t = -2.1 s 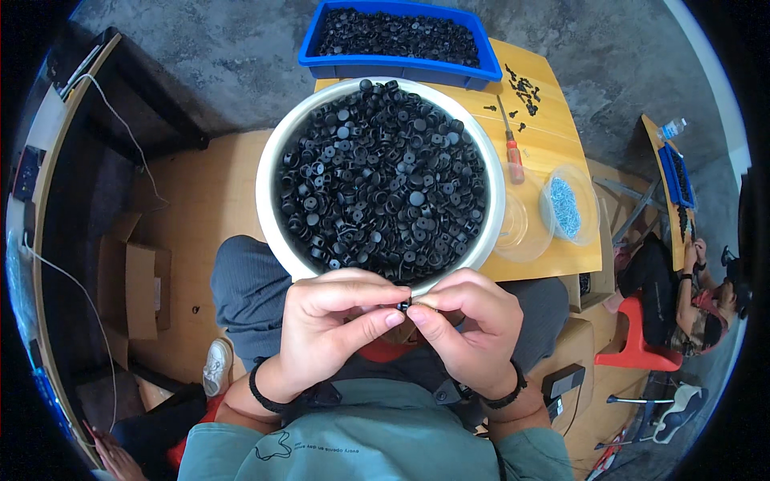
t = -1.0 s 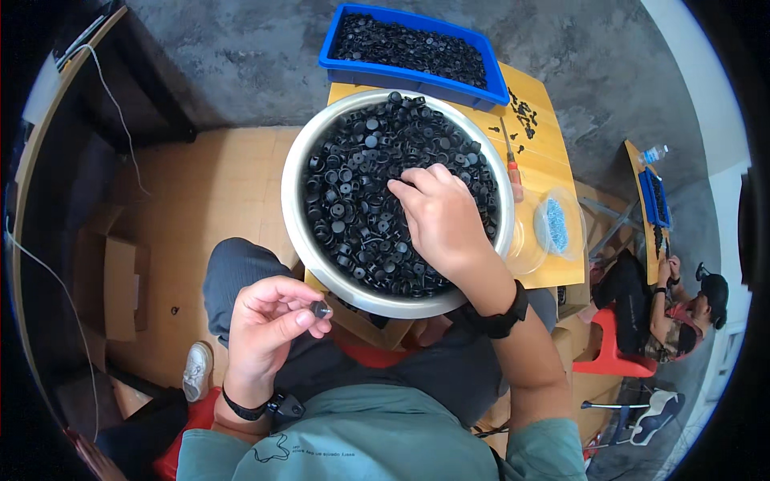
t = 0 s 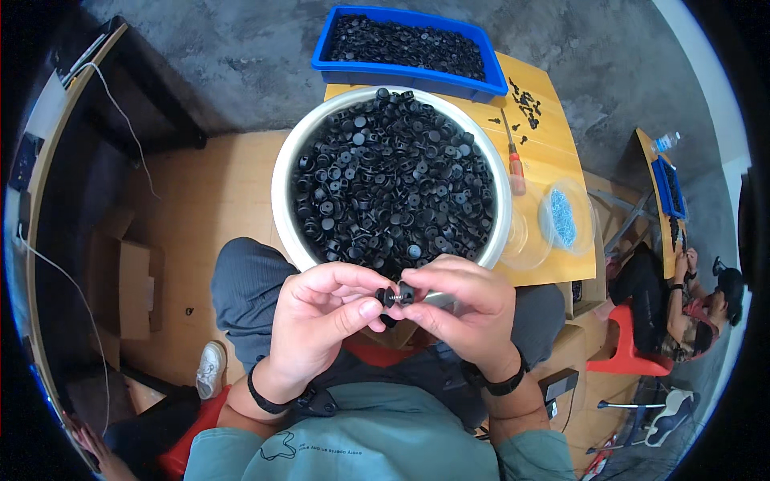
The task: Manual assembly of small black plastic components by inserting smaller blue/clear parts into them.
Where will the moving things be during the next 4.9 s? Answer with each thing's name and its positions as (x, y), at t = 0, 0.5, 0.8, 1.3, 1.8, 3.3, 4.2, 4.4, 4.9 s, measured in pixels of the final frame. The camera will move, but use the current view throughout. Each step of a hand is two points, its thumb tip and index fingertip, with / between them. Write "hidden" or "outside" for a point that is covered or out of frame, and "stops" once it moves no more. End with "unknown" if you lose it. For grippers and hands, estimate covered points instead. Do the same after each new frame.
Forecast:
black plastic plunger cap: (385, 297) (403, 306) (410, 306) (407, 303) (405, 303) (399, 349) hidden hidden hidden
black plastic round housing: (407, 293) (432, 305) (430, 307) (420, 305) (419, 304) (402, 349) hidden hidden hidden
small metal spring: (396, 298) (416, 306) (418, 307) hidden hidden hidden hidden hidden hidden
left hand: (371, 303)/(381, 279) (390, 321)/(398, 290) (400, 323)/(402, 292) (400, 315)/(400, 291) (399, 315)/(399, 291) (401, 360)/(396, 335) (380, 347)/(385, 331) (352, 302)/(355, 288) (368, 269)/(363, 252)
right hand: (411, 307)/(410, 272) (427, 321)/(430, 286) (425, 322)/(425, 288) unknown

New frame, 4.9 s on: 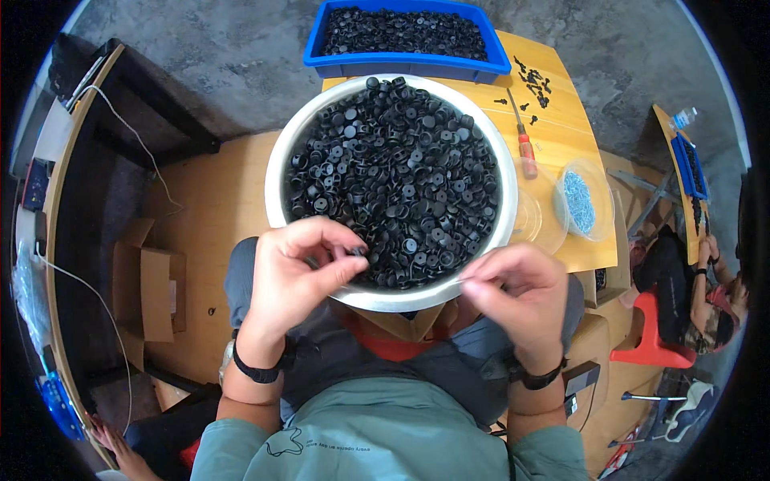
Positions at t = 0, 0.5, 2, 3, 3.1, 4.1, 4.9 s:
black plastic plunger cap: (357, 251) (368, 307) (326, 297) (392, 320) (394, 321) (403, 318) (401, 330)
small metal spring: hidden (379, 309) (336, 298) (403, 322) (404, 321) hidden hidden
black plastic round housing: hidden hidden (366, 283) (416, 321) (415, 320) (410, 317) (407, 331)
left hand: (362, 266)/(356, 248) (381, 329)/(375, 295) (311, 305)/(327, 276) (376, 325)/(387, 299) (379, 327)/(387, 300) (390, 327)/(393, 306) (410, 357)/(407, 312)
right hand: (469, 283)/(477, 271) (390, 318)/(401, 312) (375, 291)/(362, 266) (413, 336)/(417, 298) (412, 338)/(414, 298) (409, 333)/(408, 297) (415, 339)/(405, 304)

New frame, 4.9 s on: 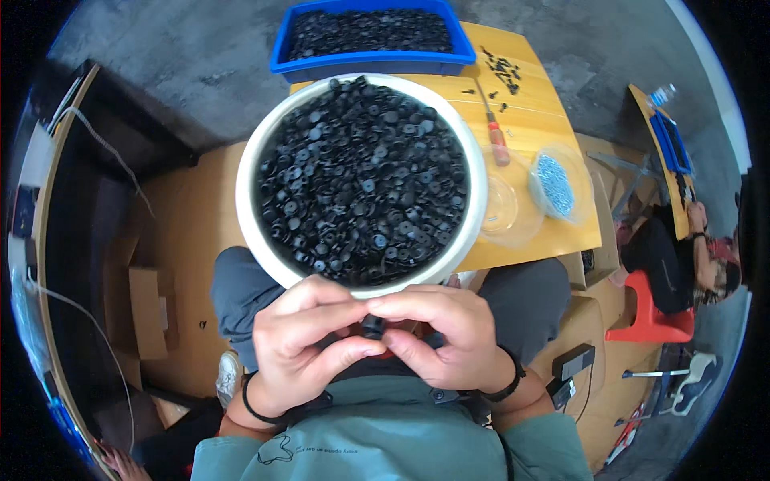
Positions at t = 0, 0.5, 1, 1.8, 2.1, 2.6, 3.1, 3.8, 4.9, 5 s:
black plastic plunger cap: hidden hidden hidden hidden hidden hidden hidden (373, 235) (354, 257) (351, 260)
left hand: (382, 352)/(374, 308) (395, 348)/(370, 327) (369, 335)/(374, 321) (356, 307)/(360, 285) (351, 288)/(358, 271) (382, 364)/(393, 344) (385, 246)/(388, 224) (362, 248)/(367, 225) (358, 271)/(357, 247) (356, 272)/(354, 249)
right hand: (386, 334)/(367, 299) (395, 338)/(379, 299) (534, 181)/(541, 160) (536, 177)/(533, 171) (492, 191)/(488, 184) (486, 191)/(491, 186) (496, 179)/(505, 182) (503, 180)/(500, 171) (502, 181)/(498, 175) (494, 188)/(492, 179)

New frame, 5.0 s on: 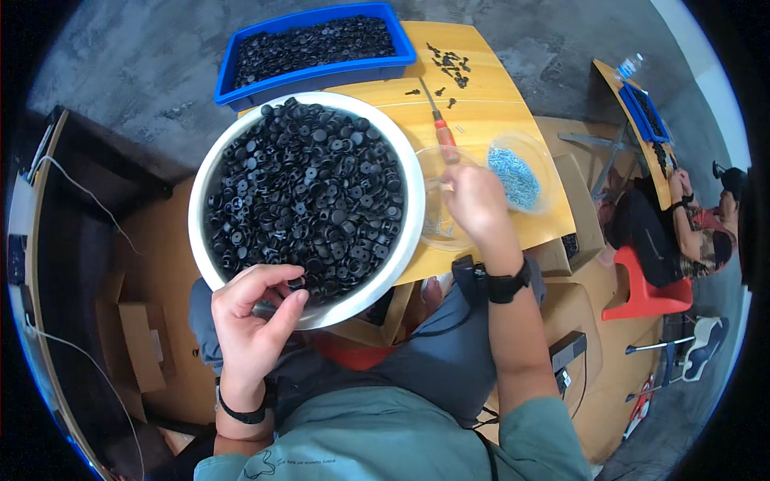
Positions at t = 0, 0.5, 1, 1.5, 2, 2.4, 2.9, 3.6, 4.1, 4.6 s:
black plastic plunger cap: (296, 283) (302, 294) (318, 320) (307, 333) (297, 343) (273, 330) (281, 336) (304, 344) (306, 344) (312, 345)
small metal spring: hidden hidden (328, 319) (316, 332) (306, 342) (281, 330) (292, 336) (312, 345) hidden hidden
black plastic round housing: hidden hidden hidden hidden hidden (318, 261) (297, 320) (317, 344) stops
left hand: (303, 294)/(297, 272) (308, 306)/(300, 282) (318, 325)/(317, 310) (333, 360)/(331, 340) (299, 354)/(295, 335) (274, 345)/(266, 318) (282, 350)/(281, 326) (302, 357)/(295, 331) (304, 356)/(297, 332) (307, 351)/(301, 335)
right hand: (452, 189)/(450, 181) (446, 188)/(448, 186) (338, 321)/(351, 308) (339, 344)/(352, 332) (311, 327)/(320, 310) (319, 273)/(313, 255) (310, 337)/(288, 307) (321, 361)/(304, 324) (321, 358)/(306, 323) (325, 352)/(307, 327)

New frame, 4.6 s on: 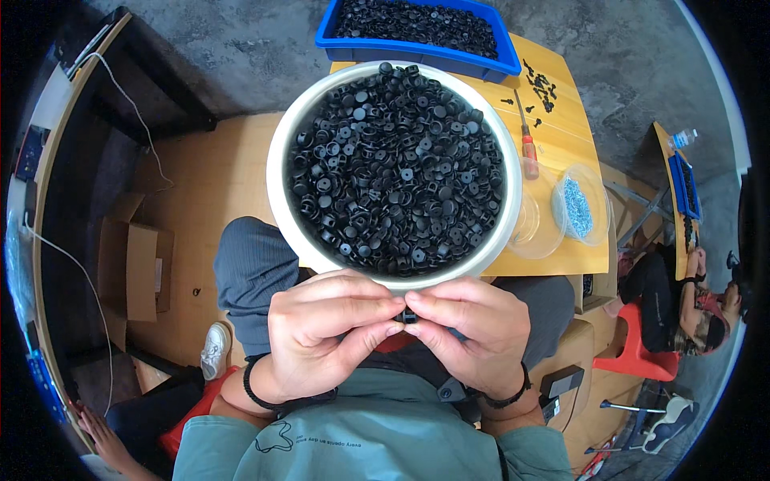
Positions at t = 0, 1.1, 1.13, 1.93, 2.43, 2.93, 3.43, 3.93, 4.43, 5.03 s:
black plastic plunger cap: (404, 316) (384, 351) (392, 357) hidden hidden hidden hidden hidden hidden hidden
black plastic round housing: (410, 316) (387, 352) (395, 357) hidden hidden hidden hidden hidden hidden hidden
black plastic plunger cap: hidden hidden hidden hidden hidden (383, 236) (373, 250) (473, 240) hidden hidden
small metal spring: hidden hidden hidden hidden hidden hidden hidden (522, 234) (513, 260) (510, 260)
left hand: (394, 321)/(397, 304) (403, 356)/(387, 335) (406, 362)/(397, 340) (381, 341)/(389, 325) (387, 251)/(393, 242) (379, 242)/(374, 238) (375, 250)/(383, 235) (497, 260)/(496, 235) (506, 253)/(502, 274) (503, 243)/(491, 287)
right hand: (409, 325)/(410, 296) (529, 230)/(528, 215) (529, 220)/(528, 213) (514, 196)/(517, 199) (529, 193)/(530, 190) (510, 200)/(507, 200) (523, 195)/(521, 188) (533, 227)/(530, 221) (524, 262)/(526, 254) (520, 261)/(527, 240)

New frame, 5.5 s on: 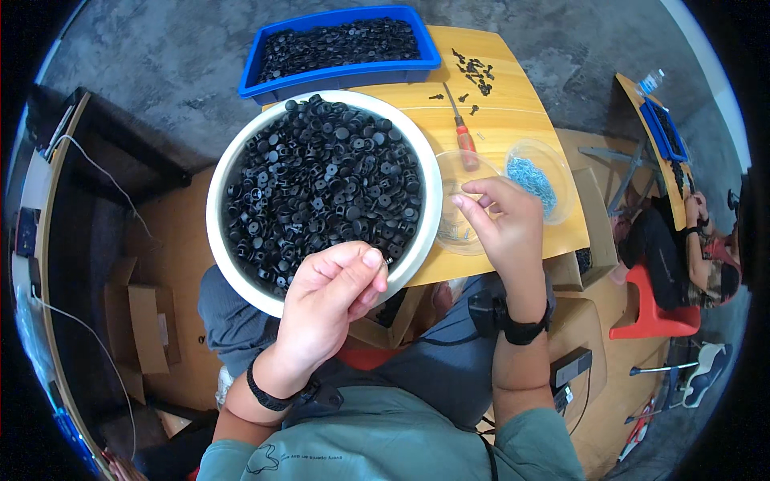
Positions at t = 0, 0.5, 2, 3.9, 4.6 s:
black plastic plunger cap: hidden (347, 276) (322, 323) (297, 318) (281, 318)
small metal spring: (389, 261) (377, 266) hidden (307, 322) (288, 326)
left hand: (371, 246)/(376, 291) (327, 245)/(383, 252) (318, 338)/(323, 313) (290, 325)/(302, 307) (274, 323)/(295, 309)
right hand: (462, 206)/(466, 194) (387, 268)/(390, 261) (325, 329)/(329, 319) (329, 317)/(330, 283) (329, 307)/(318, 278)

